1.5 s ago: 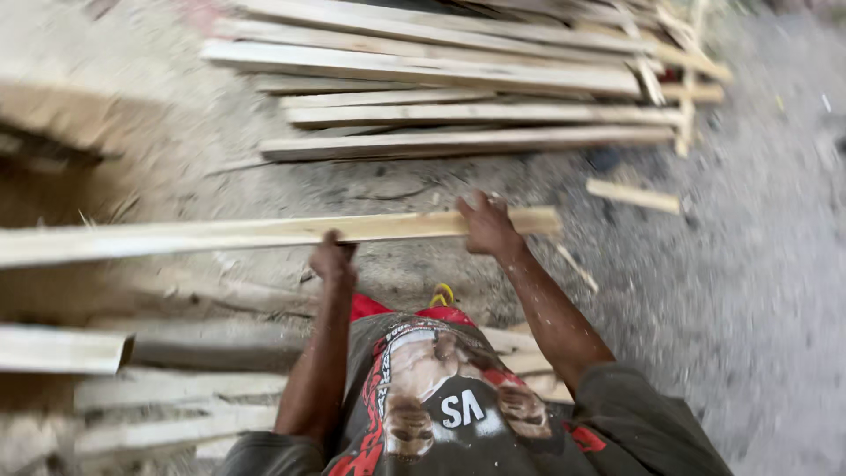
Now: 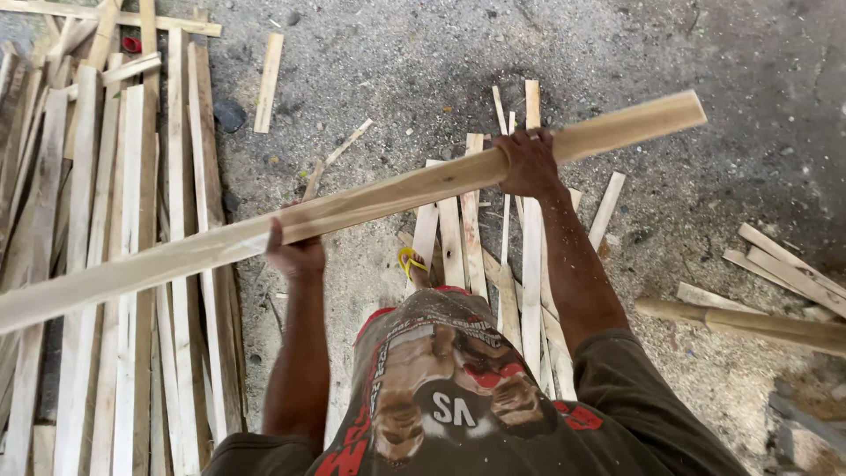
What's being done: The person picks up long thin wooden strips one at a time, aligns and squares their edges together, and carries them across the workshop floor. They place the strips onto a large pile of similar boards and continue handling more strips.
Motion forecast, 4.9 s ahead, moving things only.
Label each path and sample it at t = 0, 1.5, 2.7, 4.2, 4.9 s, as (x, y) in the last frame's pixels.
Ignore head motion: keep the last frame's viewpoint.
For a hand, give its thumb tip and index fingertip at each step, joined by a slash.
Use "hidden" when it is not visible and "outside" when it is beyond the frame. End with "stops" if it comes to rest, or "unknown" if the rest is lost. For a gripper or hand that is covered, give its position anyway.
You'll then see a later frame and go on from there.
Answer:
long pale wooden strip: (350, 208) (379, 182) (374, 167) (386, 171) (361, 201)
left hand: (289, 215)/(297, 201) (277, 189)/(276, 182) (290, 178)/(290, 168) (309, 176)/(308, 166) (287, 209)/(290, 198)
right hand: (500, 179)/(495, 146) (433, 194)/(425, 157) (411, 172)/(400, 140) (426, 182)/(418, 149) (398, 213)/(389, 181)

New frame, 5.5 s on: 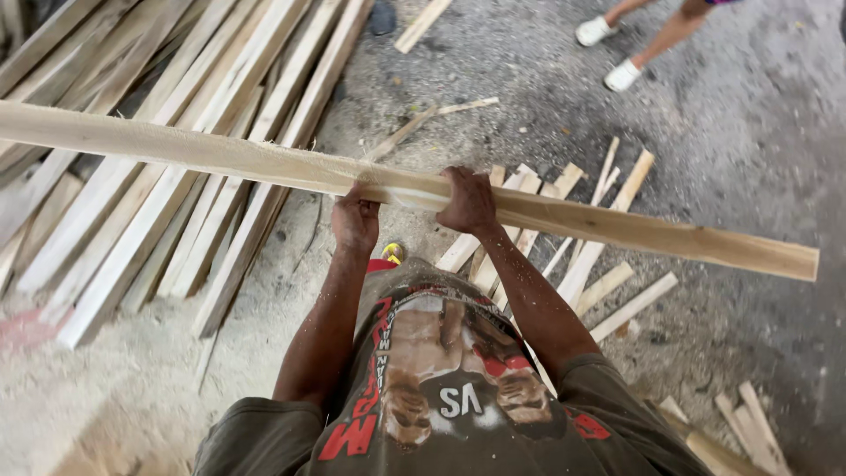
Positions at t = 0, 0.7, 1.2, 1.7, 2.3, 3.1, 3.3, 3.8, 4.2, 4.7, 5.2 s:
long pale wooden strip: (397, 186) (127, 301) outside outside outside outside outside outside outside outside outside
left hand: (356, 179)/(351, 168) (126, 315)/(139, 287) outside outside outside outside outside outside outside outside outside
right hand: (441, 212)/(443, 175) (256, 264)/(228, 230) (97, 325)/(50, 307) outside outside outside outside outside outside outside outside

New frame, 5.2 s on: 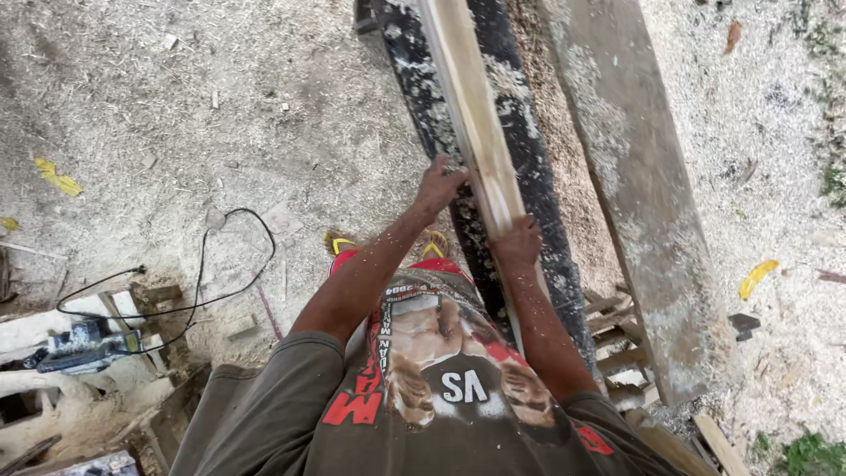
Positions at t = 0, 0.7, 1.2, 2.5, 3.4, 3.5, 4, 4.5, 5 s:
long pale wooden strip: (486, 152) outside hidden hidden hidden hidden hidden hidden hidden
left hand: (475, 165)/(453, 149) (85, 111)/(97, 119) outside outside outside outside outside outside outside
right hand: (483, 238)/(528, 212) (115, 115)/(104, 62) outside outside outside outside outside outside outside

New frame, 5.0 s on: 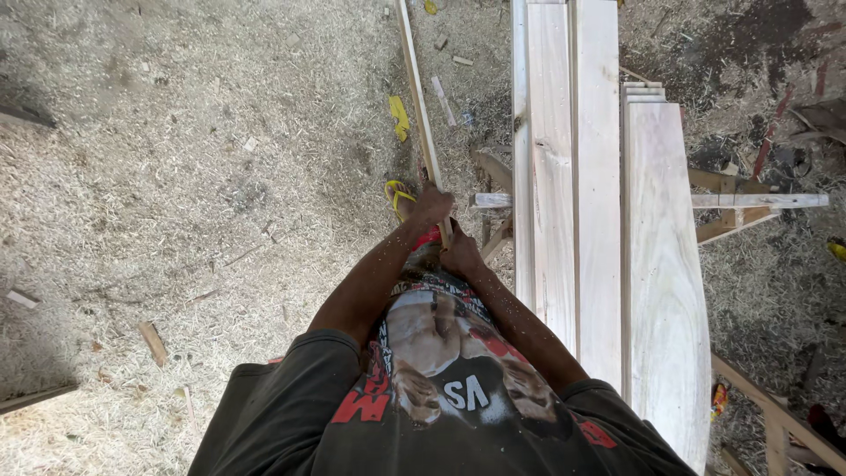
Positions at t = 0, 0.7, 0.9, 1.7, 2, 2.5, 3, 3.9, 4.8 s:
long pale flat wooden board: (420, 112) (429, 96) (428, 96) (427, 86) (423, 86) (417, 78) (414, 69) (405, 53) (400, 28)
left hand: (453, 188)/(432, 182) (462, 168)/(436, 164) (463, 166)/(437, 162) (460, 158)/(439, 154) (457, 154)/(436, 151) (451, 146)/(429, 144) (439, 141)/(440, 162) (432, 134)/(434, 156) (429, 114)/(429, 140)
right hand: (443, 247)/(451, 210) (429, 236)/(461, 192) (438, 229)/(462, 190) (451, 217)/(459, 180) (446, 215)/(453, 177) (438, 206)/(444, 173) (425, 200)/(432, 174) (416, 189)/(423, 158) (407, 170)/(419, 140)

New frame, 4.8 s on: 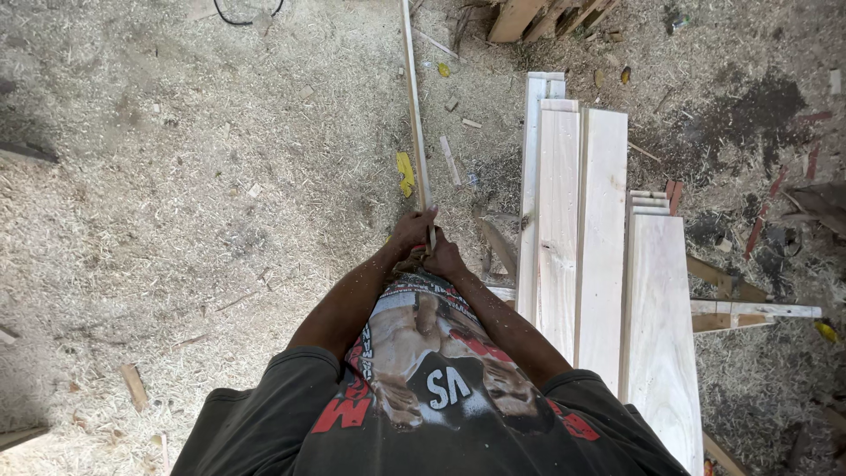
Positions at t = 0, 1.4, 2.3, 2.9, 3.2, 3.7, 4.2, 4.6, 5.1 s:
long pale flat wooden board: (416, 119) (411, 91) (416, 91) (411, 68) (413, 68) (410, 55) (406, 41) (405, 35) (403, 27)
left hand: (438, 203)/(436, 223) (433, 173)/(430, 197) (439, 170)/(437, 193) (440, 163)/(432, 190) (441, 159)/(434, 186) (436, 144)/(430, 172) (431, 132)/(424, 161) (428, 123)/(425, 152) (425, 112)/(420, 141)
right hand: (412, 252)/(426, 222) (405, 227)/(421, 197) (403, 234)/(428, 201) (404, 212)/(423, 185) (408, 209)/(424, 183) (405, 197)/(420, 172) (401, 186)/(418, 159) (398, 176)/(416, 153) (394, 167)/(414, 146)

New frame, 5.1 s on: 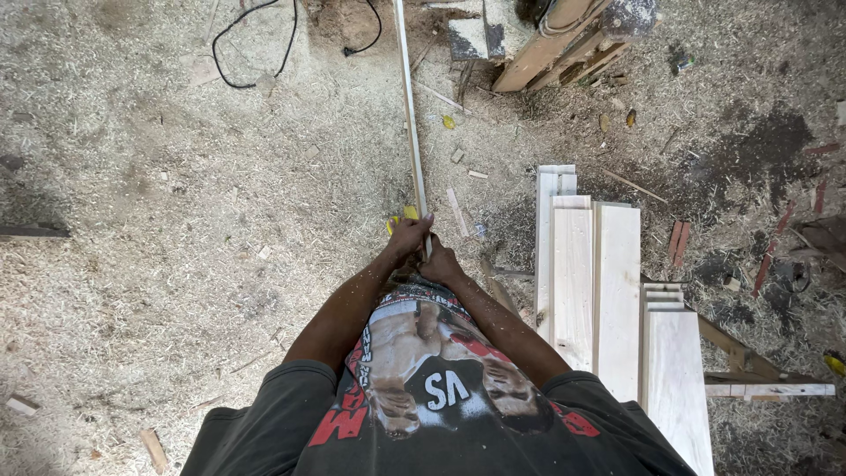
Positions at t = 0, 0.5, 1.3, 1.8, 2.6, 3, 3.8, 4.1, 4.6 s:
long pale flat wooden board: (411, 124) (409, 109) (408, 92) (409, 83) (409, 63) (409, 55) (407, 34) (405, 27) (405, 20)
left hand: (435, 209)/(430, 229) (432, 197)/(427, 215) (432, 183)/(429, 203) (432, 176)/(430, 198) (433, 160)/(431, 182) (433, 153)/(430, 176) (432, 132)/(427, 159) (431, 125)/(427, 152) (428, 115)/(425, 142)
right hand: (406, 261)/(424, 234) (402, 248)/(421, 222) (398, 237)/(420, 207) (402, 229)/(421, 199) (404, 213)/(421, 186) (406, 204)/(420, 177) (401, 186)/(419, 159) (400, 179)/(418, 152) (399, 169)/(417, 142)

